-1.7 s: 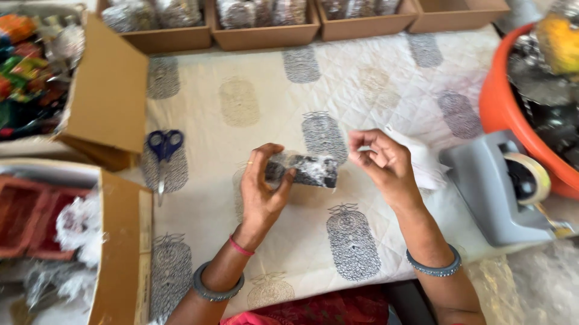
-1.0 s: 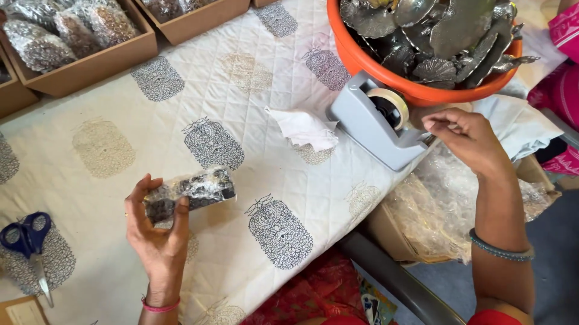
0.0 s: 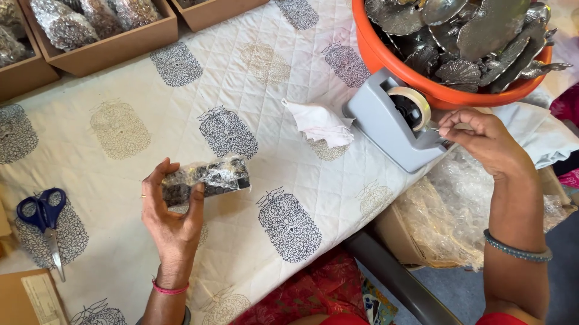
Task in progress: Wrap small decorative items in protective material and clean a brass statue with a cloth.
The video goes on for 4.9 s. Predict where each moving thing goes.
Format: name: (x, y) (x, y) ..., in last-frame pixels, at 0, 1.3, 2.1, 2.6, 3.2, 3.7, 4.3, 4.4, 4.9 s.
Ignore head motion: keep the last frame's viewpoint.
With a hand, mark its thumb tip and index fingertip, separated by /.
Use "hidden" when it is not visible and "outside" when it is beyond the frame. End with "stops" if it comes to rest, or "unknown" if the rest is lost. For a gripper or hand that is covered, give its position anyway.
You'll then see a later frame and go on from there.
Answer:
plastic-wrapped brass statue on dark base: (206, 180) (215, 188) (208, 197) (212, 197) (210, 198) (211, 196) (209, 195) stops
strip of clear tape: (432, 131) hidden (203, 171) (196, 173) (209, 183) (210, 180) (198, 183) (199, 184) hidden
left hand: (198, 186)/(167, 161) (206, 193)/(170, 166) (204, 201)/(169, 169) (205, 207)/(169, 170) (205, 204)/(168, 172) (205, 202)/(169, 169) (203, 202)/(190, 184) stops
right hand: (444, 134)/(441, 128) (409, 159)/(408, 151) (209, 172)/(208, 172) (205, 175)/(199, 168) (215, 183)/(202, 171) (214, 181)/(211, 174) (207, 182)/(209, 168) (207, 185)/(206, 168) (222, 188)/(224, 175)

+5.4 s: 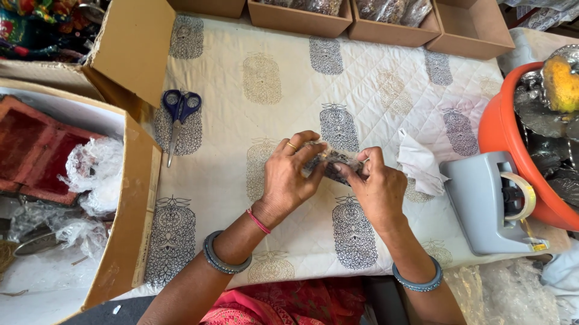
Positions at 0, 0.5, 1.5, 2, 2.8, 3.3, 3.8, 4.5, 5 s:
left hand: (322, 164)/(323, 147) (317, 154)/(315, 137) (330, 179)/(328, 143) (324, 182)/(331, 136) (325, 180)/(332, 144) (322, 177)/(328, 147) stops
right hand: (339, 165)/(362, 159) (358, 162)/(374, 139) (346, 172)/(354, 148) (342, 175)/(342, 152) (339, 170)/(338, 152) (377, 192)/(389, 165) (545, 248)/(553, 240) (536, 236)/(539, 232) (539, 276)/(533, 274)

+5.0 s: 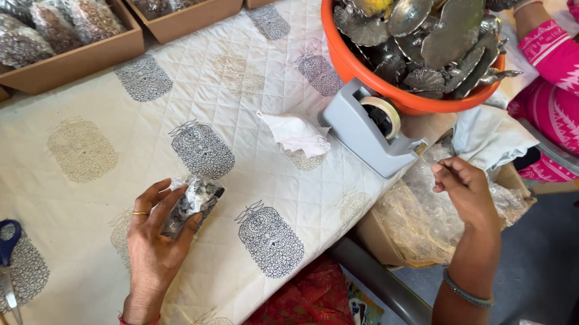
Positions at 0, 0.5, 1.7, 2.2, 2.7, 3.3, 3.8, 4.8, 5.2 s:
plastic-wrapped brass statue on dark base: (192, 204) (199, 206) (193, 203) (191, 201) (191, 202) (198, 201) (187, 205) (171, 199) (168, 193)
strip of clear tape: (427, 159) hidden (220, 193) (222, 189) (229, 197) (236, 206) (203, 197) hidden hidden
left hand: (199, 217)/(185, 189) (202, 220)/(188, 192) (210, 226)/(205, 202) (207, 222)/(207, 194) (208, 223)/(207, 196) (209, 223)/(209, 196) (193, 216)/(181, 190) (163, 208)/(153, 186) (157, 208)/(121, 183)
right hand: (438, 169)/(434, 168) (422, 185)/(419, 183) (224, 193)/(240, 199) (225, 193)/(236, 198) (231, 197)/(233, 199) (239, 207)/(244, 198) (206, 199)/(215, 182) (203, 182)/(191, 154) (194, 206)/(183, 181)

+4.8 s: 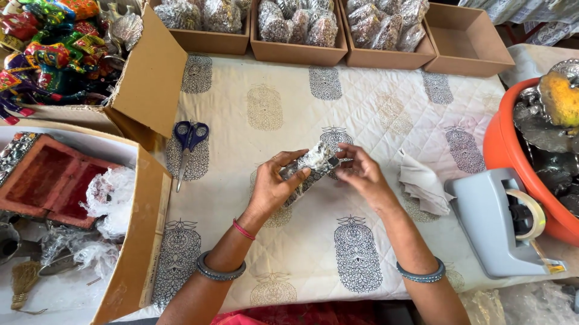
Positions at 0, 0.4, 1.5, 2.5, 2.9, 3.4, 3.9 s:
plastic-wrapped brass statue on dark base: (309, 169) (313, 165) (298, 170) (304, 170) (310, 169) (336, 160) (383, 100)
left hand: (308, 171)/(308, 153) (309, 168)/(300, 138) (287, 154)/(279, 141) (277, 154)/(285, 145) (292, 161)/(282, 142) (287, 154)/(281, 141) (303, 170)/(296, 155)
right hand: (337, 171)/(337, 147) (318, 184)/(319, 162) (309, 189)/(312, 168) (316, 180)/(315, 172) (319, 181)/(320, 170) (346, 170)/(357, 160) (391, 106)/(404, 91)

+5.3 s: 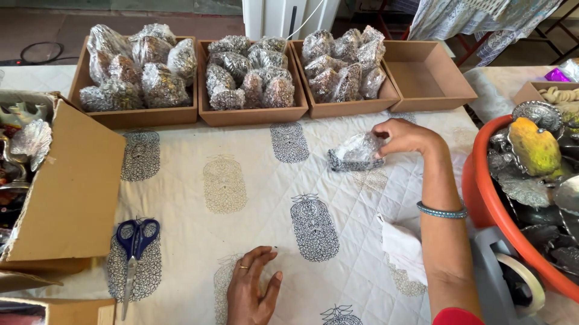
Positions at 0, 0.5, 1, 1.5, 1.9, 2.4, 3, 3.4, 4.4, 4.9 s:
plastic-wrapped brass statue on dark base: (356, 153) (358, 160) (358, 160) (358, 160) (358, 160) (358, 160) (358, 160) (381, 187) (360, 147) (418, 66)
small pinkish bubble-wrapped ornament: (373, 82) (376, 80) (382, 79) (327, 26) (305, 44) (301, 49) (306, 55) stops
left hand: (275, 273)/(271, 254) (280, 276)/(275, 256) (282, 279)/(279, 260) (284, 278)/(279, 261) (284, 278)/(280, 262) (285, 277)/(281, 262) (283, 283)/(280, 265) stops
right hand: (378, 155)/(372, 139) (382, 77)/(391, 57) (396, 69)/(392, 63) (347, 15)/(341, 5) (316, 35)/(309, 29) (306, 47)/(297, 43) (370, 90)/(364, 84) (391, 215)/(385, 181) (365, 144)/(363, 129) (415, 72)/(425, 70)

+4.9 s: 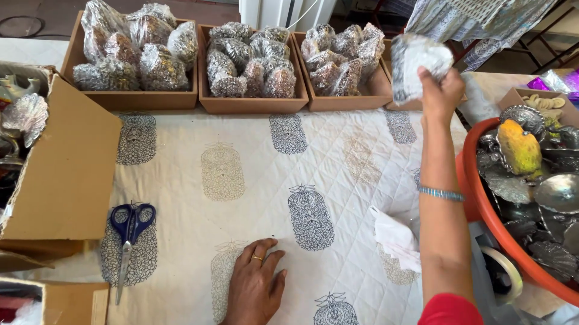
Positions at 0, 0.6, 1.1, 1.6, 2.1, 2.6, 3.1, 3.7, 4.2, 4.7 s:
plastic-wrapped brass statue on dark base: (419, 67) (390, 63) (395, 76) (379, 71) (375, 74) (373, 65) (380, 70) (377, 74) stops
white cleaning cloth: (396, 238) (396, 238) (396, 238) (396, 238) (396, 238) (396, 238) (396, 238) (396, 238) (396, 238) (391, 204)
right hand: (418, 71)/(428, 70) (394, 59)/(402, 59) (395, 75)/(413, 65) (373, 68)/(391, 55) (369, 74)/(383, 57) (367, 71)/(382, 60) (377, 69)/(397, 65) (388, 94)/(396, 90) (402, 210)/(399, 187) (393, 221)/(397, 198)

